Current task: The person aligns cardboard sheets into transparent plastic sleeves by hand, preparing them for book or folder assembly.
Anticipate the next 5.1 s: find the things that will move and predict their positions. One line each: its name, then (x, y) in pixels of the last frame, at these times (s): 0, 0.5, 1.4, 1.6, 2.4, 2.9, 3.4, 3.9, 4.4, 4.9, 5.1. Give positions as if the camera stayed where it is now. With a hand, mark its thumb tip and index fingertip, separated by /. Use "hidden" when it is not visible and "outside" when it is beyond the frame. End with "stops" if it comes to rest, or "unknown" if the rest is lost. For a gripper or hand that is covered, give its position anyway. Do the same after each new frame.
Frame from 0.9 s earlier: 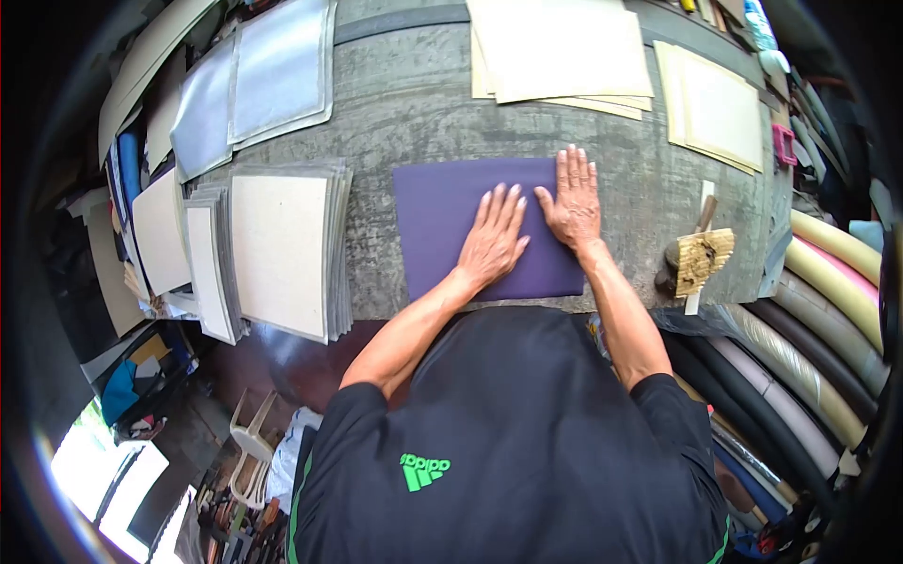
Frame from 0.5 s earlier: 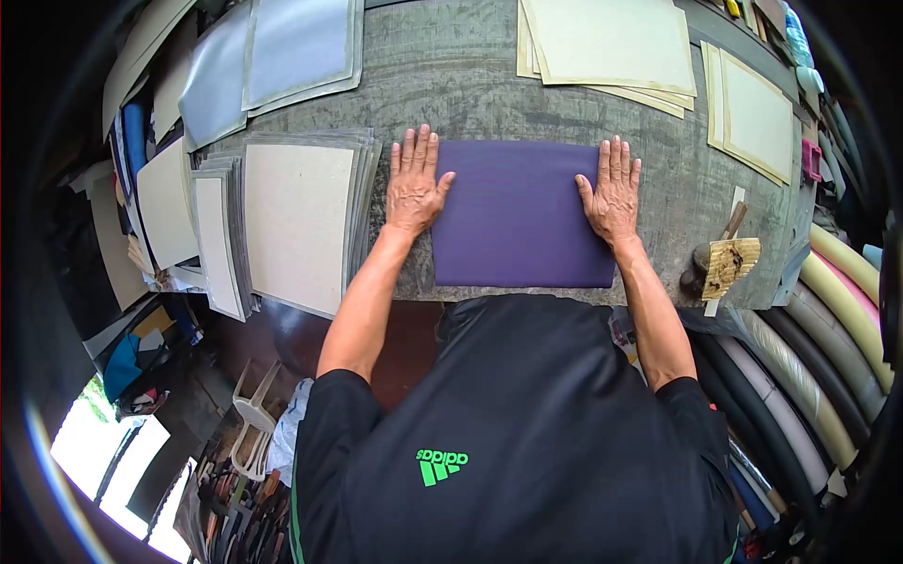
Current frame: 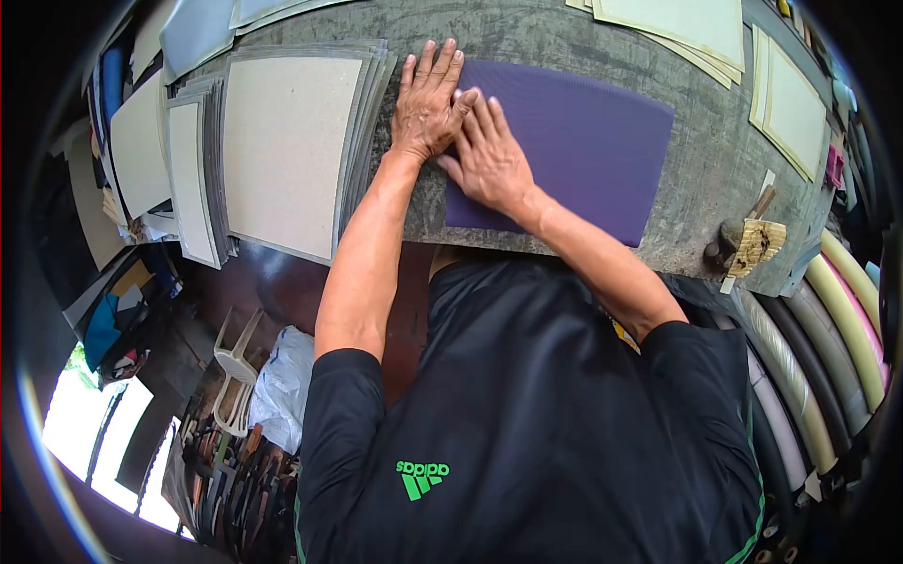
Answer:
purple cover with cardboard backing: (553, 152) (553, 152) (558, 156) (565, 166) (296, 151) (286, 156) stops
silvery-blue sheet with grey border: (282, 7) (282, 7) (282, 7) (282, 7) (282, 7) (282, 7) outside hidden (597, 147) (586, 150) (584, 139)
left hand: (474, 91)/(462, 50) (498, 122)/(481, 81) (554, 88)/(548, 68) (560, 101)/(544, 85) (347, 197)/(344, 189) (352, 88)/(338, 79) outside unknown
right hand: (444, 165)/(455, 114) (577, 267)/(590, 224) (660, 133)/(688, 106) (687, 170)/(710, 150) (667, 167)/(689, 148) (669, 168)/(690, 150) (669, 170)/(691, 150) (669, 170)/(692, 150) (673, 161)/(638, 139) (670, 206)/(686, 194) (668, 212)/(692, 198)

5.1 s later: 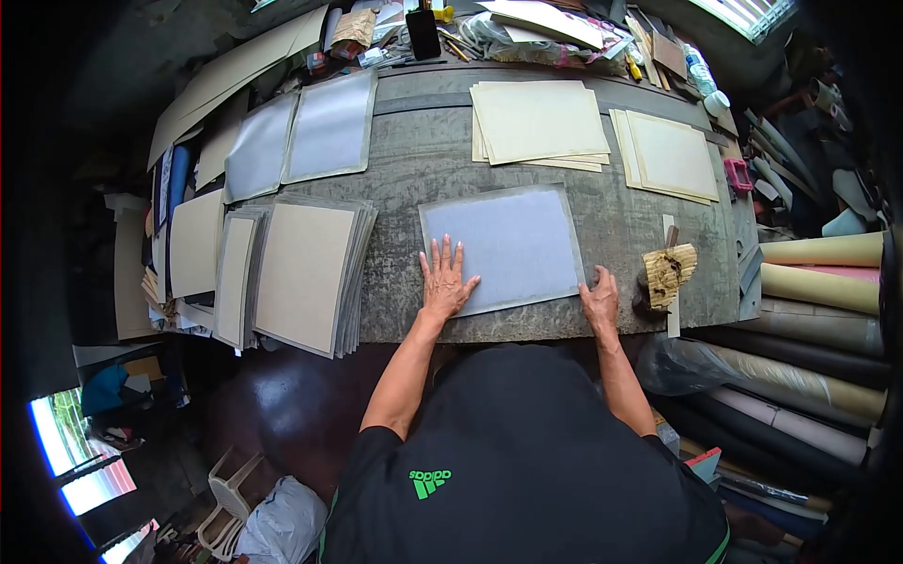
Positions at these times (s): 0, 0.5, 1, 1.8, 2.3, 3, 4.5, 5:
beige cardboard sheet: (540, 121) (540, 121) (544, 110) (549, 97) (544, 67) (548, 115) (494, 251) (494, 251)
left hand: (475, 278)/(458, 243) (466, 282)/(451, 245) (465, 271)/(452, 234) (506, 232)/(504, 203) (517, 155)/(511, 131) (462, 152)/(457, 141) (424, 259)/(423, 254) (424, 260)/(421, 256)
right hand: (581, 283)/(596, 263) (496, 175)/(497, 146) (527, 130)/(511, 110) (530, 92)/(523, 79) (569, 33)/(562, 21) (652, 146)/(652, 117) (568, 242)/(569, 240) (568, 242)/(569, 239)

